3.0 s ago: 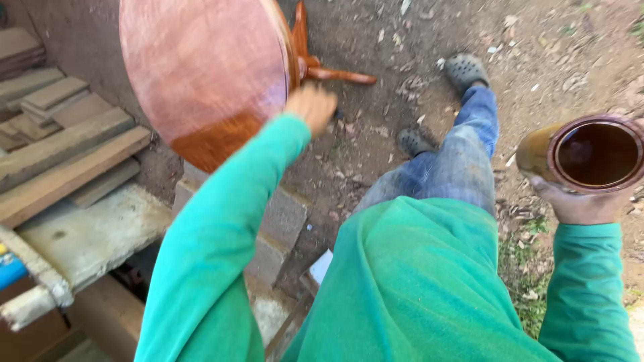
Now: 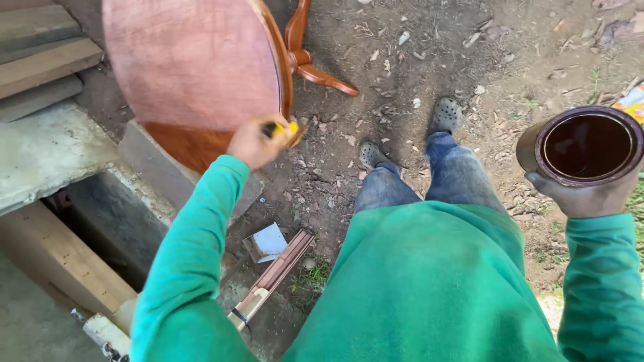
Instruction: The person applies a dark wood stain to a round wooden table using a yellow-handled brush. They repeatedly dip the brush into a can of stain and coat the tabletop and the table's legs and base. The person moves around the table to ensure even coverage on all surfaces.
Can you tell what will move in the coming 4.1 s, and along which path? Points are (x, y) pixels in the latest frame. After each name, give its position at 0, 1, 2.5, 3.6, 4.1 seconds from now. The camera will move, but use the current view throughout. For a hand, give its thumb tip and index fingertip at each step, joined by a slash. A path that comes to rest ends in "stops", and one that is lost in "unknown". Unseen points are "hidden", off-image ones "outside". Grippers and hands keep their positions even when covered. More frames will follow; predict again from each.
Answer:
yellow-handled paintbrush: (284, 130) (299, 208) (200, 126) (180, 130) (123, 142)
open can of wood stain: (581, 149) (359, 174) (336, 170) (415, 170) (349, 176)
left hand: (289, 134)/(286, 133) (304, 219)/(299, 210) (196, 131)/(191, 124) (178, 131)/(185, 126) (129, 143)/(123, 143)
right hand: (564, 178)/outside (354, 198)/(357, 154) (331, 189)/(338, 148) (403, 181)/(423, 167) (347, 184)/(342, 161)

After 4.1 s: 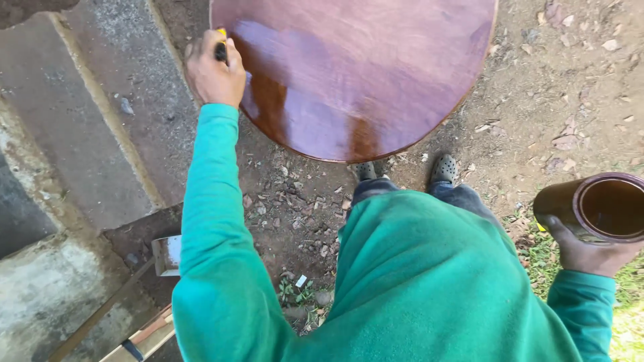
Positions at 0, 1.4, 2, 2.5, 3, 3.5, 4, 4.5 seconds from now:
yellow-handled paintbrush: (221, 38) (470, 146) (437, 28) (379, 70) (497, 100) (500, 37) outside outside
open can of wood stain: (598, 209) outside outside outside outside outside outside outside
left hand: (228, 45)/(223, 39) (477, 156)/(469, 148) (424, 75)/(438, 1) (376, 82)/(377, 66) (497, 109)/(493, 98) (502, 64)/(507, 50) outside outside
right hand: (553, 215)/(624, 193) outside outside outside outside outside outside outside

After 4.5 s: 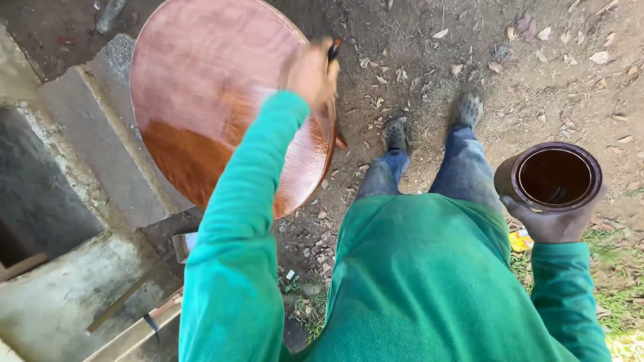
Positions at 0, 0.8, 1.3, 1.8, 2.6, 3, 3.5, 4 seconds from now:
yellow-handled paintbrush: (326, 58) (330, 70) (313, 59) (312, 36) (344, 128) (308, 51) (326, 66) (335, 93)
open can of wood stain: (550, 179) outside outside outside outside outside outside outside
left hand: (327, 62)/(328, 56) (373, 97)/(364, 85) (346, 68)/(343, 47) (340, 35)/(344, 23) (354, 152)/(366, 129) (318, 61)/(323, 46) (333, 70)/(329, 67) (343, 106)/(334, 96)
right hand: (511, 199)/(581, 162) (643, 170)/outside (639, 157)/outside outside outside outside outside outside

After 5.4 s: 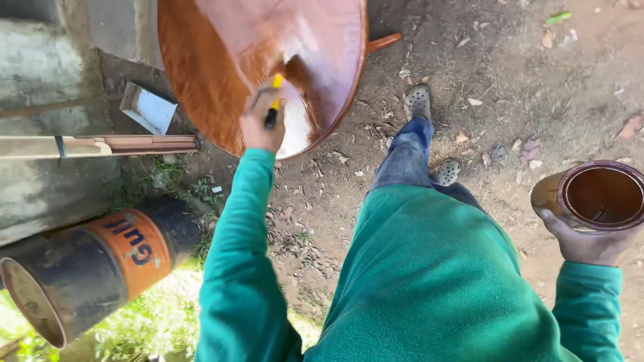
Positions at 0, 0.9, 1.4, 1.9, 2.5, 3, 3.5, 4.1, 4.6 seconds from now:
yellow-handled paintbrush: (276, 93) (266, 179) (272, 1) (437, 40) outside outside outside outside outside
open can of wood stain: (594, 198) (575, 192) (530, 125) (463, 57) outside outside outside outside outside
left hand: (282, 104)/(282, 93) (263, 188)/(271, 177) (275, 1)/outside (441, 57)/(445, 42) outside outside outside outside outside
right hand: (549, 210)/(631, 189) (532, 205)/(618, 181) (487, 152)/(526, 110) (447, 65)/(490, 14) (464, 41)/outside outside outside outside outside

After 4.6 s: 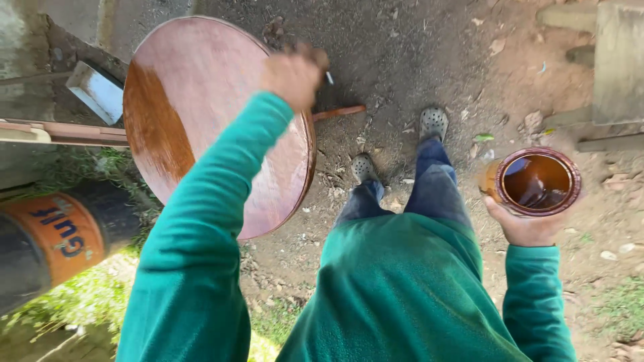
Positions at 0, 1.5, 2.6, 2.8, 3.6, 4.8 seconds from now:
yellow-handled paintbrush: (307, 62) outside (285, 9) outside outside outside
open can of wood stain: (532, 182) (586, 150) outside outside outside outside
left hand: (296, 76)/(309, 56) (271, 18)/outside (293, 27)/(276, 20) outside outside outside
right hand: (492, 199)/(557, 171) (542, 173)/(626, 134) outside outside outside outside

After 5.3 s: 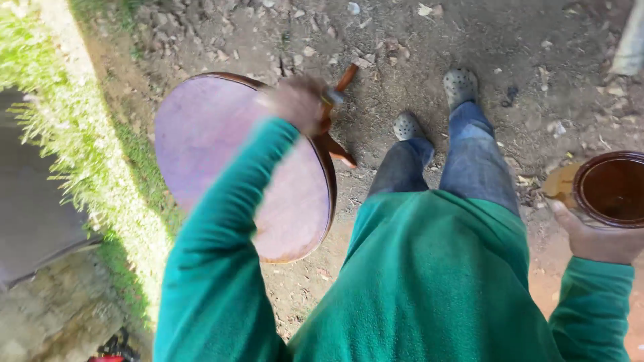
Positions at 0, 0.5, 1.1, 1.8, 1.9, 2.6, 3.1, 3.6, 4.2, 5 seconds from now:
yellow-handled paintbrush: (310, 98) (226, 66) (307, 103) (276, 83) (320, 109) (314, 104) (357, 217) (341, 297) (327, 258) (350, 262)
open can of wood stain: (606, 190) outside (642, 57) outside outside outside outside (527, 214) (471, 246) (472, 109)
left hand: (304, 104)/(317, 90) (230, 69)/(223, 64) (318, 113)/(312, 85) (287, 95)/(296, 77) (332, 111)/(348, 98) (337, 106)/(327, 103) (378, 220)/(367, 214) (356, 296)/(345, 295) (343, 272)/(327, 262) (388, 281)/(368, 267)
right hand: (559, 203)/(628, 180) (629, 124)/outside (610, 88)/(622, 44) outside outside outside (609, 132)/outside (515, 231)/(539, 198) (477, 255)/(469, 240) (479, 136)/(466, 87)

